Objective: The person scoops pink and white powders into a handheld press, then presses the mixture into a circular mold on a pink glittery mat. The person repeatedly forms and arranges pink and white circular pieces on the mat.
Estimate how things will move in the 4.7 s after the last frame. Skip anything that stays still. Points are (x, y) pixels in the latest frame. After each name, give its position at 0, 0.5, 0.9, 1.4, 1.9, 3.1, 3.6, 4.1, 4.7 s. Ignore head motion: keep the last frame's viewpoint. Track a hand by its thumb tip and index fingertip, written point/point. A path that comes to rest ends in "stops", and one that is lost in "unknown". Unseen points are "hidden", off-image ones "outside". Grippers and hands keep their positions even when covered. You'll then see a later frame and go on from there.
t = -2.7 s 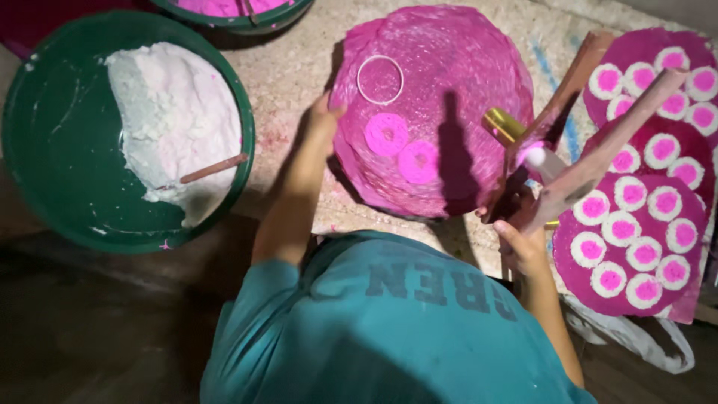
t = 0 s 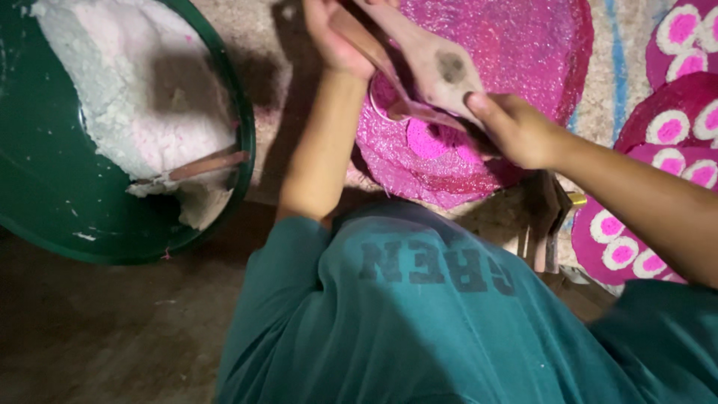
wooden press half with brass barrel: (398, 95) (554, 92) (610, 106) (603, 98) (555, 94) (400, 66) (395, 54) (419, 46) (471, 31)
wooden press half with white plunger: (443, 70) (615, 110) (674, 128) (658, 125) (612, 115) (440, 47) (426, 34) (459, 31) (514, 15)
white ring mold: (389, 101) (399, 102) (414, 1) (407, 51) (411, 74) (399, 79) (399, 79) (399, 79) (407, 80)
pink glittery round mat: (477, 95) (477, 95) (477, 95) (486, 77) (468, 83) stops
right hand: (478, 99)/(473, 133) (656, 144)/(554, 140) (674, 177)/(581, 157) (664, 165)/(579, 138) (633, 156)/(554, 137) (469, 67)/(479, 96) (450, 59)/(455, 80) (489, 53)/(502, 84) (536, 39)/(516, 78)

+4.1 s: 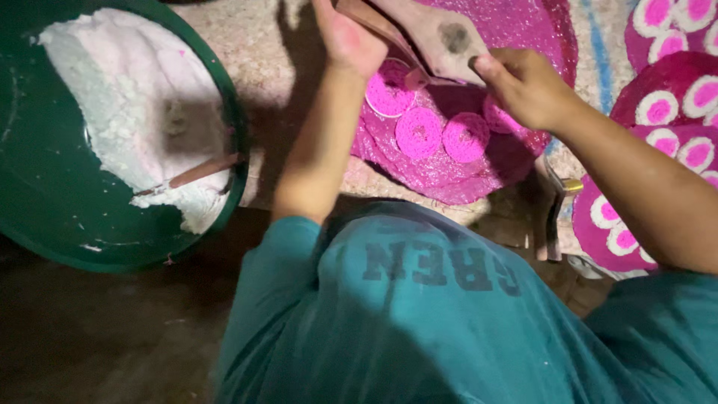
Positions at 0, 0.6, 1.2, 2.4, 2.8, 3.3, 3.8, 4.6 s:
wooden press half with brass barrel: (409, 56) (460, 39) (548, 98) (89, 258) (23, 31) outside outside outside
wooden press half with white plunger: (449, 40) (503, 22) (587, 104) (355, 323) outside outside outside outside
white ring mold: (389, 89) (399, 92) (405, 99) (409, 37) stops
left hand: outside (391, 53)/(384, 9) (405, 136)/(402, 51) (241, 313)/(252, 282) (74, 66)/(101, 62) outside outside outside
right hand: (479, 62)/(495, 90) (526, 45)/(508, 84) (600, 144)/(541, 139) (388, 313)/(406, 273) outside outside outside outside

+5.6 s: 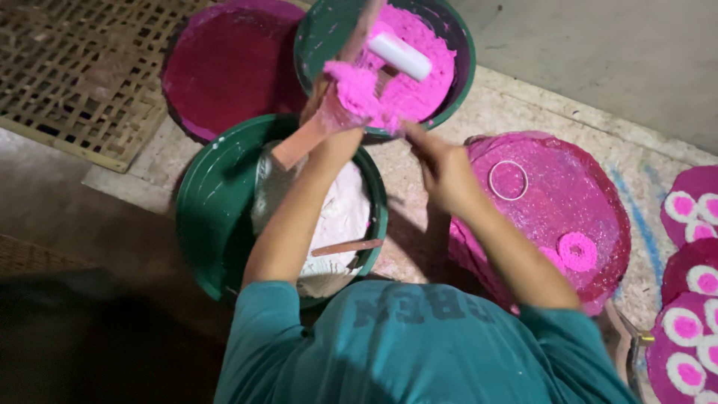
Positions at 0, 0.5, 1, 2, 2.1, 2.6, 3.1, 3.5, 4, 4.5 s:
wooden press half with brass barrel: (342, 107) (343, 99) (364, 136) (329, 100) (330, 93) (280, 58) (402, 171) (432, 220) (524, 204) (615, 229)
wooden press half with white plunger: (368, 36) (358, 34) (426, 92) (358, 41) (354, 34) (295, 11) (539, 127) (492, 240) (573, 245) (670, 268)
pink glittery round mat: (541, 219) (541, 219) (541, 219) (541, 219) (541, 219) (541, 219) (541, 219) (541, 219) (541, 219) (507, 195)
wooden-handled spatula coated in pink dough: (413, 137) (405, 154) (472, 139) (403, 149) (418, 143) (446, 163) (407, 71) (407, 71) (407, 71) hidden
left hand: (365, 103)/(355, 79) (358, 87)/(351, 59) (391, 148)/(393, 113) (354, 86)/(339, 54) (357, 84)/(346, 56) (311, 70)/(308, 69) (422, 206)/(424, 202) (467, 272)/(481, 242) (490, 155)/(504, 136) (438, 191)/(431, 175)
right hand: (422, 159)/(405, 123) (407, 162)/(402, 136) (403, 153)/(395, 135) (407, 158)/(398, 127) (418, 150)/(411, 126) (413, 123)/(398, 112) (553, 130)/(598, 52) (486, 260)/(494, 240) (531, 296)/(522, 269) (594, 294)/(589, 264)

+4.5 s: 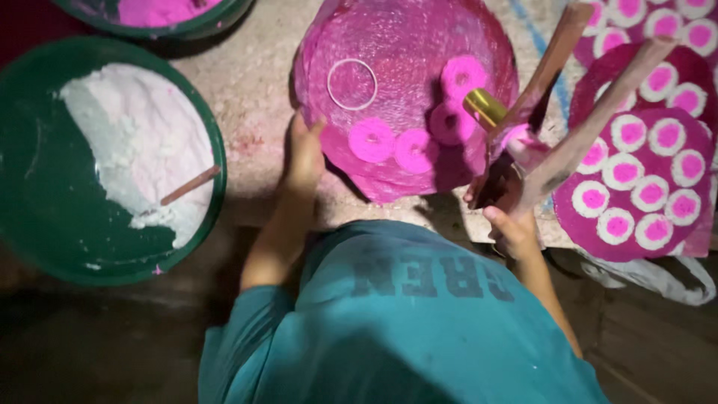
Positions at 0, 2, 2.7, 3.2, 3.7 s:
wooden press half with brass barrel: (505, 129) (339, 93) (349, 95) (422, 46) (550, 95)
wooden press half with white plunger: (561, 163) (385, 81) (390, 76) (474, 42) (598, 119)
white ring mold: (352, 84) (352, 84) (352, 84) (343, 118) (410, 90)
right hand: (488, 213)/(485, 173) (409, 99)/(429, 117) (412, 96)/(430, 109) (498, 76)/(458, 82) (613, 158)/(558, 122)

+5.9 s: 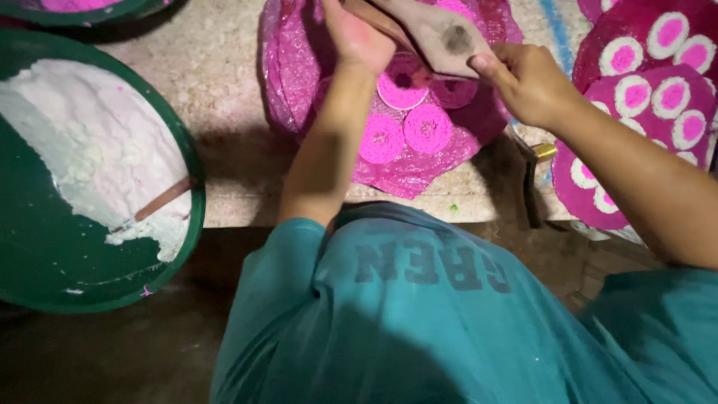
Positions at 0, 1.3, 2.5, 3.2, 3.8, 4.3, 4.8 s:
wooden press half with brass barrel: (404, 47) (537, 86) (107, 228) outside outside (19, 35) outside
wooden press half with white plunger: (449, 40) (574, 88) (144, 184) outside outside outside outside
white ring mold: (402, 83) (394, 39) (278, 74) stops
left hand: outside (396, 88)/outside (145, 229)/(178, 234) outside outside (97, 21)/outside (38, 11)/outside
right hand: (477, 61)/(492, 76) (570, 137)/(521, 139) (184, 70)/(155, 81) outside outside outside (182, 1)/outside

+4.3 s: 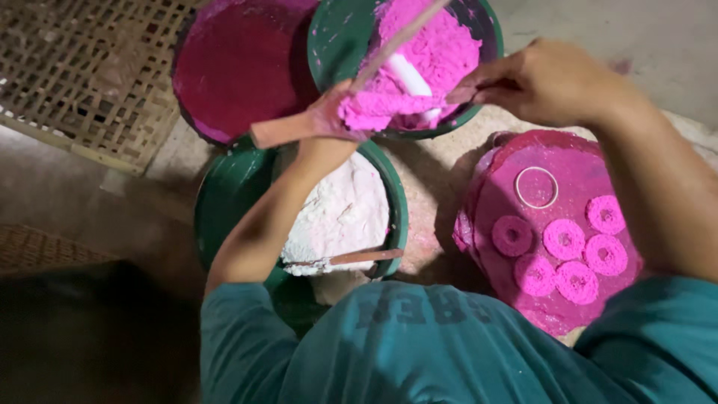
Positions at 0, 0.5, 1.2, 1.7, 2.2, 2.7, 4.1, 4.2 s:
wooden press half with brass barrel: (331, 118) (333, 106) (356, 101) (361, 149) (373, 150) (345, 108) (443, 208) (463, 232)
wooden press half with white plunger: (393, 56) (378, 52) (385, 33) (438, 109) (456, 110) (398, 38) (581, 241) (583, 263)
wooden-handled spatula coated in pink dough: (454, 99) (549, 128) (420, 149) (490, 147) (512, 170) (417, 148) (460, 81) (460, 81)
left hand: (373, 122)/(373, 96) (372, 112)/(366, 96) (378, 98)/(363, 52) (402, 165)/(398, 126) (400, 171)/(405, 145) (376, 103)/(366, 72) (486, 249)/(489, 213) (496, 265)/(496, 229)
right hand: (479, 100)/(462, 87) (492, 132)/(484, 108) (426, 164)/(422, 134) (430, 173)/(430, 162) (435, 174)/(432, 158) (422, 164)/(410, 122) (555, 269)/(611, 258) (540, 280)/(568, 263)

